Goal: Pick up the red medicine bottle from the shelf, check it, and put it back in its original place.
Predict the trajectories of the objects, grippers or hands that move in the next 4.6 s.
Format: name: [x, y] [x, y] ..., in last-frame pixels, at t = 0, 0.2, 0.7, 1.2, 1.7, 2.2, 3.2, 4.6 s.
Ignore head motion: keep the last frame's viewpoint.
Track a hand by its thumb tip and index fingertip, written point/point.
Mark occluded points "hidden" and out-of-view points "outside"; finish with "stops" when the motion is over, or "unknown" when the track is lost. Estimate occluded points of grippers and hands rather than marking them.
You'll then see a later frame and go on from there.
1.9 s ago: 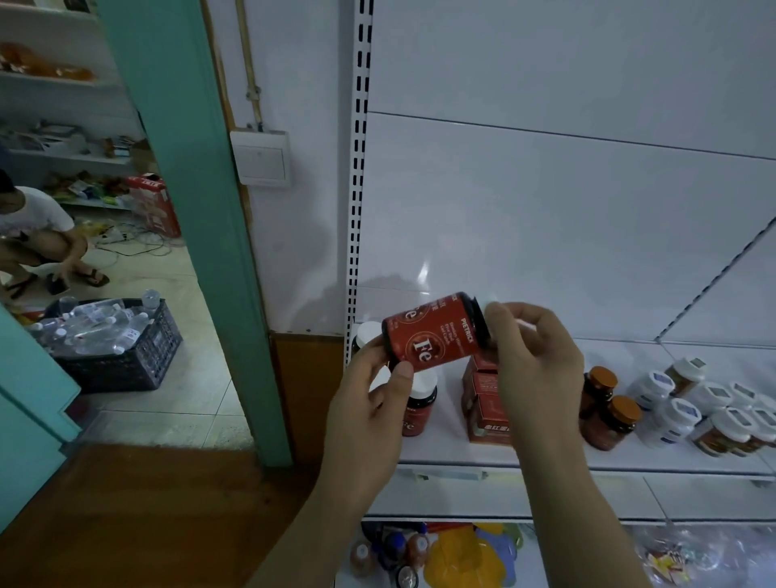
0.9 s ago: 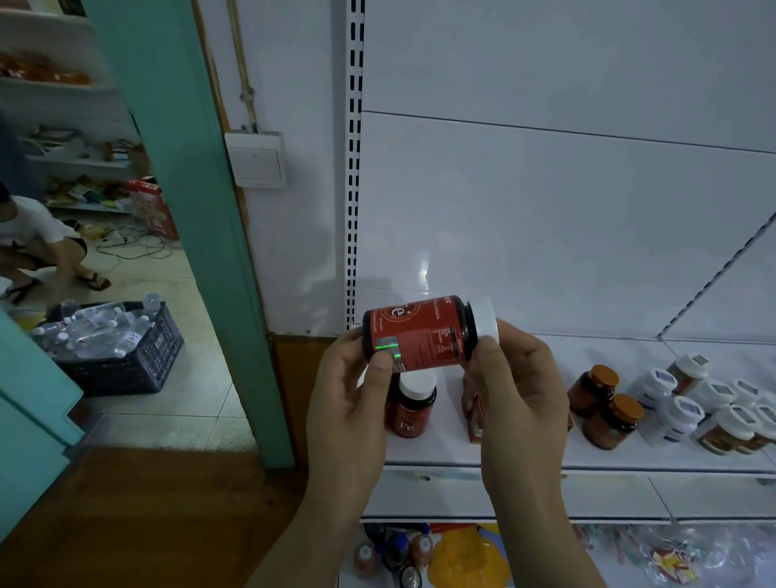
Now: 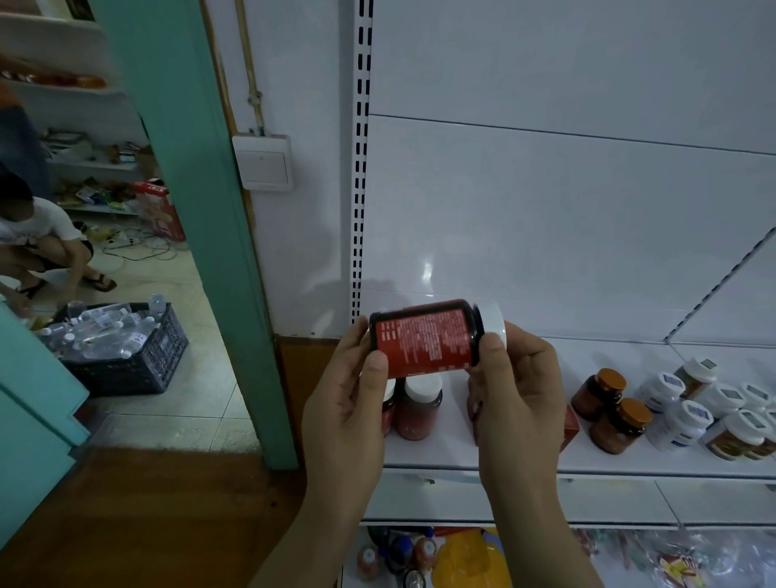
red medicine bottle with white cap: [433, 338] [429, 335] [434, 341] [439, 347] [443, 360] [448, 354] [450, 343] [408, 327]
left hand: [383, 359]/[382, 325] [386, 360]/[383, 329] [385, 359]/[382, 338] [393, 361]/[390, 344] [396, 369]/[405, 364] [395, 365]/[404, 361] [427, 386]/[394, 333] [363, 447]/[356, 420]
right hand: [494, 339]/[490, 327] [495, 342]/[489, 323] [498, 349]/[496, 326] [505, 353]/[501, 339] [462, 361]/[522, 327] [501, 364]/[518, 332] [506, 326]/[504, 332] [427, 318]/[418, 313]

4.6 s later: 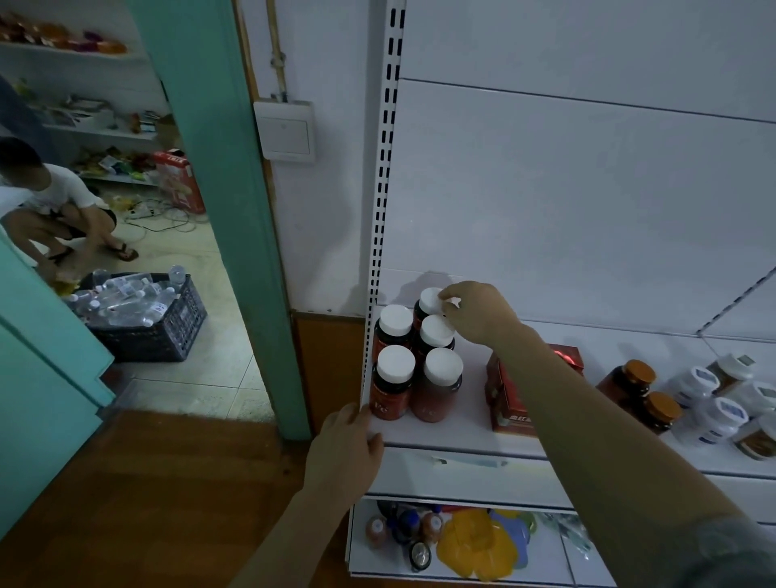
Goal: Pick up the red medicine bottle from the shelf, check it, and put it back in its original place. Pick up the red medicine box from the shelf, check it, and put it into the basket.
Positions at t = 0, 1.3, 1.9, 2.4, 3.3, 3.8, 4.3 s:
red medicine box: [514, 409] [583, 437] [691, 477] [767, 472] [760, 411] outside outside
left hand: [380, 426]/[373, 399] [507, 467]/[483, 443] [564, 436]/[558, 404] [621, 434]/[583, 394] [607, 412]/[614, 360] [649, 397]/[629, 386] [644, 405]/[635, 388]
right hand: [450, 300]/[441, 295] [577, 435]/[575, 411] [655, 413]/[652, 390] [722, 434]/[722, 410] [688, 427]/[724, 374] [766, 425]/[736, 405] [762, 426]/[757, 401]

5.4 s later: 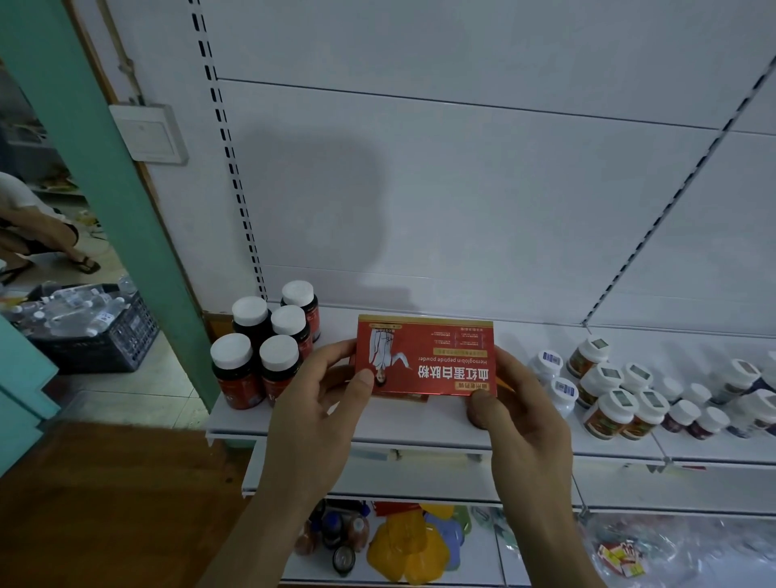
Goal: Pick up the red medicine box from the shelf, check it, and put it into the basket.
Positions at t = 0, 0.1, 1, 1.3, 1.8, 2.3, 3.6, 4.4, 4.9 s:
red medicine box: [426, 356] [426, 358] [429, 366] [426, 370] [430, 371] [421, 361] [443, 342] [416, 368] [401, 381]
left hand: [371, 374]/[362, 344] [369, 375]/[362, 346] [365, 378]/[363, 350] [364, 376]/[359, 354] [366, 378]/[358, 336] [373, 374]/[371, 347] [390, 365]/[342, 308] [405, 398]/[384, 340] [366, 430]/[338, 383]
right hand: [478, 387]/[488, 347] [478, 389]/[490, 349] [484, 385]/[490, 351] [489, 385]/[489, 364] [484, 389]/[491, 358] [465, 381]/[501, 348] [493, 372]/[500, 342] [448, 395]/[468, 353] [426, 401]/[429, 370]

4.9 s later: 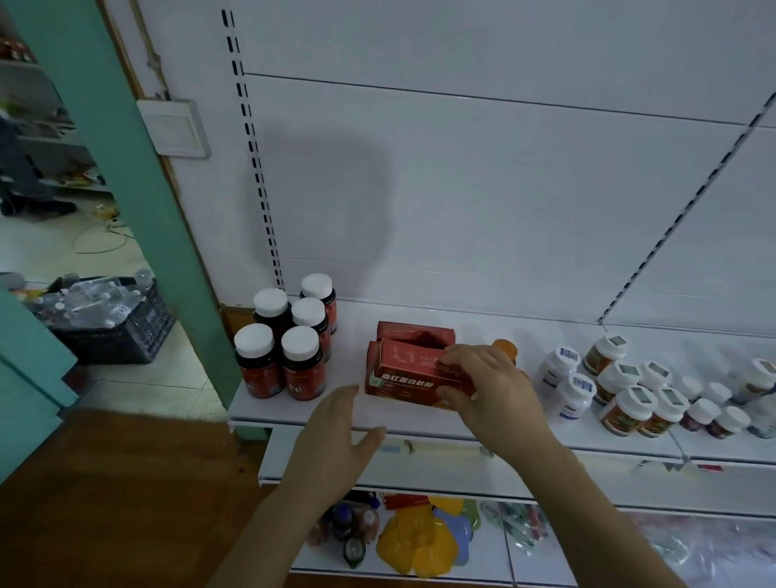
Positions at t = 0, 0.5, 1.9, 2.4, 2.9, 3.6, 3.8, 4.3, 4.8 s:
red medicine box: [421, 372] [397, 390] [417, 393] stops
red medicine box: [375, 364] [375, 364] [406, 331] [429, 309] [438, 310] [471, 314] [478, 315] [508, 304] [501, 306]
left hand: [383, 421]/[355, 374] [365, 445]/[351, 407] [385, 351]/[376, 330] [380, 332]/[381, 295] [389, 335]/[376, 307] [401, 346]/[385, 305] [395, 358]/[382, 311] [402, 342]/[397, 324] [402, 333]/[389, 307]
right hand: [443, 393]/[446, 362] [425, 406]/[425, 382] [446, 340]/[464, 311] [475, 325]/[493, 293] [485, 343]/[498, 313] [484, 349]/[504, 311] [483, 349]/[504, 314] [500, 347]/[510, 323] [499, 351]/[509, 322]

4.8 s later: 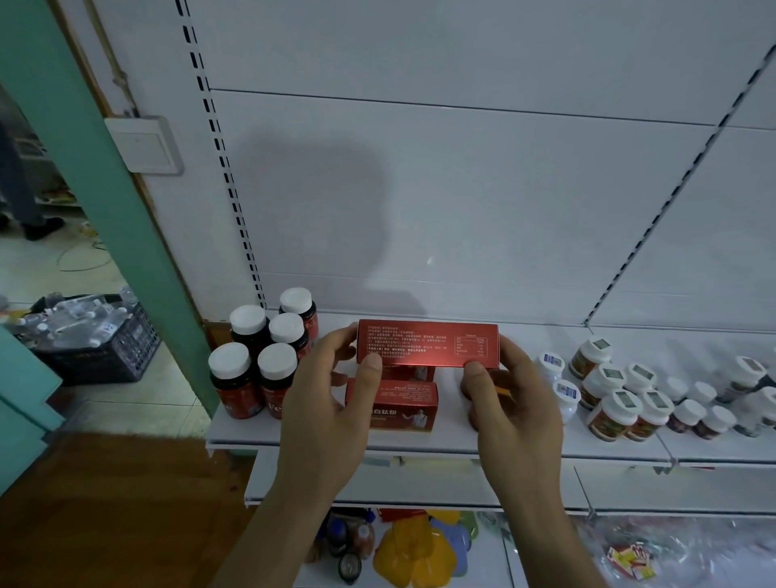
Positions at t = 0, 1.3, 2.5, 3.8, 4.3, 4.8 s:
red medicine box: [428, 344] [432, 348] [440, 370] [434, 362] [414, 358] [410, 342]
left hand: [373, 351]/[361, 324] [385, 368]/[379, 323] [381, 374]/[371, 334] [393, 369]/[381, 338] [375, 357]/[356, 325] [402, 364]/[359, 312]
right hand: [475, 365]/[485, 335] [471, 383]/[492, 335] [480, 378]/[497, 351] [430, 406]/[489, 344] [438, 400]/[476, 350] [457, 376]/[490, 337]

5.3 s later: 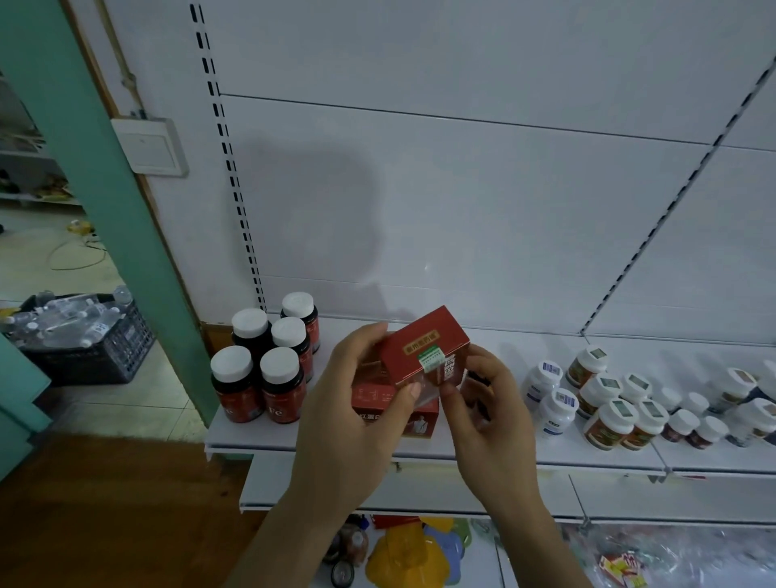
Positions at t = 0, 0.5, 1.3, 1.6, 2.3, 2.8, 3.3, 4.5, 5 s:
red medicine box: [423, 352] [407, 343] [376, 368] [372, 372] [394, 380] stops
dented red medicine box: hidden hidden [385, 348] [385, 348] [391, 352] [407, 321] [398, 343] [402, 342] [401, 329]
left hand: [416, 384]/[391, 325] [387, 374]/[355, 322] [362, 438]/[347, 425] [362, 434]/[348, 416] [387, 409]/[378, 369] [376, 338]/[346, 302] [356, 346]/[343, 315] [350, 355]/[345, 322] [346, 344]/[341, 309]
right hand: [445, 382]/[458, 359] [448, 371]/[455, 342] [403, 372]/[397, 351] [405, 376]/[398, 369] [417, 351]/[408, 341] [435, 304]/[430, 287] [464, 360]/[463, 336] [455, 342]/[458, 320] [455, 346]/[467, 303]

